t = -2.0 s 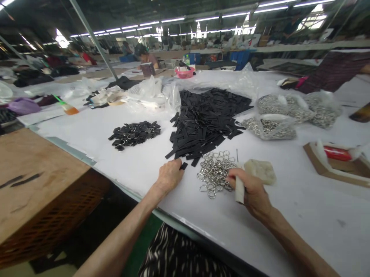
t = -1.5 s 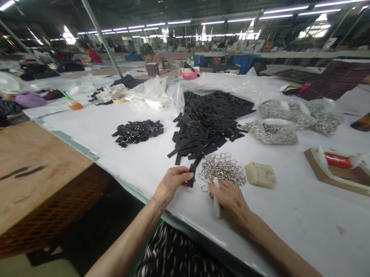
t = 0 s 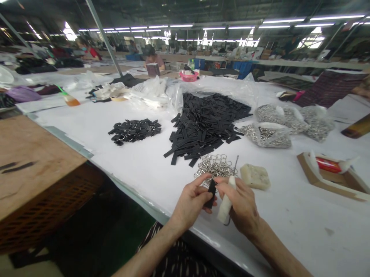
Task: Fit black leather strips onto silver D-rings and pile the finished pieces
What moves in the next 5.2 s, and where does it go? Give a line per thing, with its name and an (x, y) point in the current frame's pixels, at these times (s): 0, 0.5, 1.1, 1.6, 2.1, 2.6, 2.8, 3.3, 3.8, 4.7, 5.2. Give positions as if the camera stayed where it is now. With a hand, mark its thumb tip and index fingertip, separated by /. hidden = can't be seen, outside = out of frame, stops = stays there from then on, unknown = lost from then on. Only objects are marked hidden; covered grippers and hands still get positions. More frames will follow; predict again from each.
white-handled awl: (227, 197) (228, 190) (221, 195) (201, 201) (227, 186) (233, 194) (231, 197) (239, 192) (219, 207) (225, 195) (226, 191)
black leather strip: (210, 194) (212, 194) (197, 186) (187, 184) (200, 190) (209, 204) (208, 206) (209, 193) (203, 189) (206, 186) (206, 189)
silver D-ring: hidden hidden hidden hidden hidden (219, 195) (216, 199) (210, 191) (203, 189) (208, 193) (208, 195)
left hand: (213, 195)/(212, 176) (216, 194)/(213, 181) (199, 185)/(196, 183) (193, 181)/(188, 178) (204, 189)/(202, 187) (210, 204)/(217, 204) (210, 205)/(215, 208) (210, 196)/(211, 185) (204, 196)/(205, 185) (209, 192)/(212, 187) (210, 194)/(210, 195)
right hand: (221, 190)/(215, 190) (220, 187)/(217, 182) (220, 192)/(216, 195) (199, 197)/(201, 196) (221, 181)/(219, 181) (221, 189)/(219, 188) (219, 195)/(219, 194) (225, 186)/(222, 183) (212, 201)/(205, 206) (213, 193)/(217, 190) (214, 193)/(218, 188)

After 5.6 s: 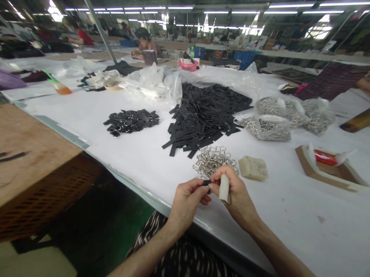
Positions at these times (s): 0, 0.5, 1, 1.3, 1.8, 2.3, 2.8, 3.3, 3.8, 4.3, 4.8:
white-handled awl: (224, 186) (226, 182) (224, 185) (223, 185) (224, 184) (224, 183) (265, 166) (289, 168) (295, 165) (276, 166) (298, 167)
black leather strip: (206, 183) (207, 182) (206, 183) (206, 183) (206, 184) (205, 182) (206, 181) (212, 180) (228, 177) stops
silver D-ring: (207, 187) (209, 189) hidden hidden hidden (207, 189) (208, 188) (213, 187) (229, 183) stops
left hand: (208, 187)/(212, 190) (212, 187)/(217, 187) (211, 187)/(215, 188) (211, 188)/(215, 188) (210, 188)/(215, 190) (211, 184)/(213, 189) (211, 181)/(212, 187) (215, 179)/(218, 185) (234, 178)/(233, 183) stops
right hand: (214, 185)/(217, 180) (214, 183)/(219, 179) (213, 184)/(216, 181) (213, 184)/(217, 181) (214, 184)/(217, 180) (213, 183)/(217, 180) (251, 161)/(246, 160) (270, 158)/(269, 163) (273, 157)/(276, 165) (260, 161)/(264, 168) (273, 161)/(278, 169)

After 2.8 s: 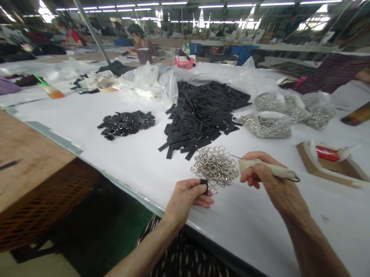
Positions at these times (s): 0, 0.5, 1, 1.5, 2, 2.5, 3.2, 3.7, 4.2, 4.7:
white-handled awl: (266, 168) (291, 169) (298, 165) (277, 166) (301, 168) (280, 173) (268, 171) (297, 171) (285, 175) (281, 179)
black leather strip: (204, 185) (210, 184) (227, 180) (229, 179) (230, 180) (232, 182) (233, 190) (230, 193) (219, 188) (196, 182)
silver D-ring: (206, 192) (212, 191) (229, 187) (230, 186) (231, 187) (233, 190) (234, 197) (231, 201) (220, 196) (198, 188)
left hand: (209, 185)/(211, 191) (214, 183)/(217, 189) (233, 181)/(232, 187) (235, 180)/(233, 186) (234, 182)/(235, 186) (235, 185)/(238, 188) (235, 192)/(239, 199) (234, 196)/(236, 203) (222, 188)/(224, 195) (199, 182)/(198, 185)
right hand: (251, 163)/(245, 161) (270, 159)/(270, 164) (274, 157)/(277, 165) (261, 161)/(265, 169) (274, 162)/(279, 170) (254, 170)/(260, 176) (247, 172)/(254, 180) (270, 167)/(278, 177) (260, 170)/(264, 173) (259, 171)/(255, 173)

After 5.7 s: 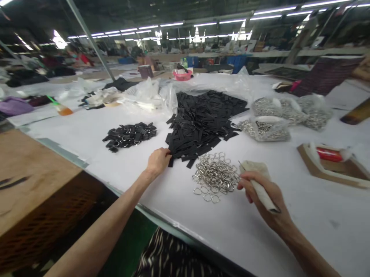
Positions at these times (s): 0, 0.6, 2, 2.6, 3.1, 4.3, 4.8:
white-handled awl: (260, 193) (221, 218) (234, 208) (237, 210) (227, 220) (240, 199) (238, 201)
black leather strip: (171, 161) (187, 174) (222, 198) (218, 193) (211, 191) (217, 193) (214, 193)
silver D-ring: (215, 199) (213, 200) (227, 188) (219, 194) (213, 194) (219, 199) (217, 199)
left hand: (171, 157)/(174, 156) (181, 178)/(186, 176) (222, 201)/(228, 204) (221, 196)/(215, 181) (214, 197)/(213, 191) (221, 199)/(224, 199) (218, 197)/(221, 197)
right hand: (243, 183)/(240, 180) (218, 205)/(216, 210) (232, 193)/(227, 191) (235, 198)/(226, 192) (222, 204)/(218, 211) (224, 197)/(230, 194) (223, 197)/(228, 194)

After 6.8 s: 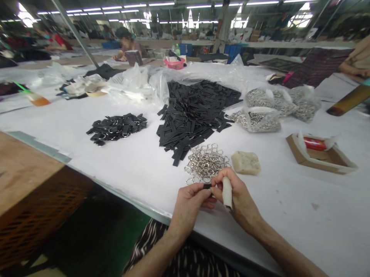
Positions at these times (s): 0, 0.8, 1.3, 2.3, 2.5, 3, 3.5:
white-handled awl: (227, 191) (228, 195) (264, 174) (273, 160) (267, 161) (290, 161) (271, 168)
black leather strip: (207, 186) (206, 187) (206, 187) (221, 179) stops
silver D-ring: hidden (208, 193) (208, 194) (223, 185) stops
left hand: (213, 189)/(218, 190) (210, 188)/(215, 192) (209, 187)/(212, 192) (225, 179)/(227, 184) stops
right hand: (215, 190)/(218, 185) (213, 188)/(217, 187) (252, 165)/(241, 164) (257, 156)/(261, 165) (253, 157)/(257, 165) (263, 155)/(268, 165) (246, 165)/(253, 174)

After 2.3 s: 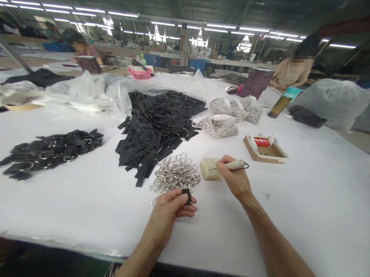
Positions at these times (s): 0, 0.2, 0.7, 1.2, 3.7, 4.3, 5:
white-handled awl: (231, 166) (227, 167) (241, 166) (227, 176) (298, 247) (281, 249) (238, 223)
black leather strip: (186, 195) (187, 196) (186, 197) (185, 197) (203, 200) (187, 207) hidden
silver D-ring: (188, 202) (189, 203) (188, 203) (187, 203) (205, 210) (190, 215) hidden
left hand: (190, 195)/(193, 200) (191, 195)/(193, 200) (189, 196)/(191, 200) (188, 197)/(191, 199) (204, 205)/(208, 206) (193, 210)/(195, 210) (64, 173)/(61, 165)
right hand: (218, 164)/(222, 172) (216, 165)/(219, 172) (221, 163)/(227, 172) (207, 177)/(213, 184) (272, 221)/(265, 212) (257, 224)/(255, 221) (216, 207)/(219, 203)

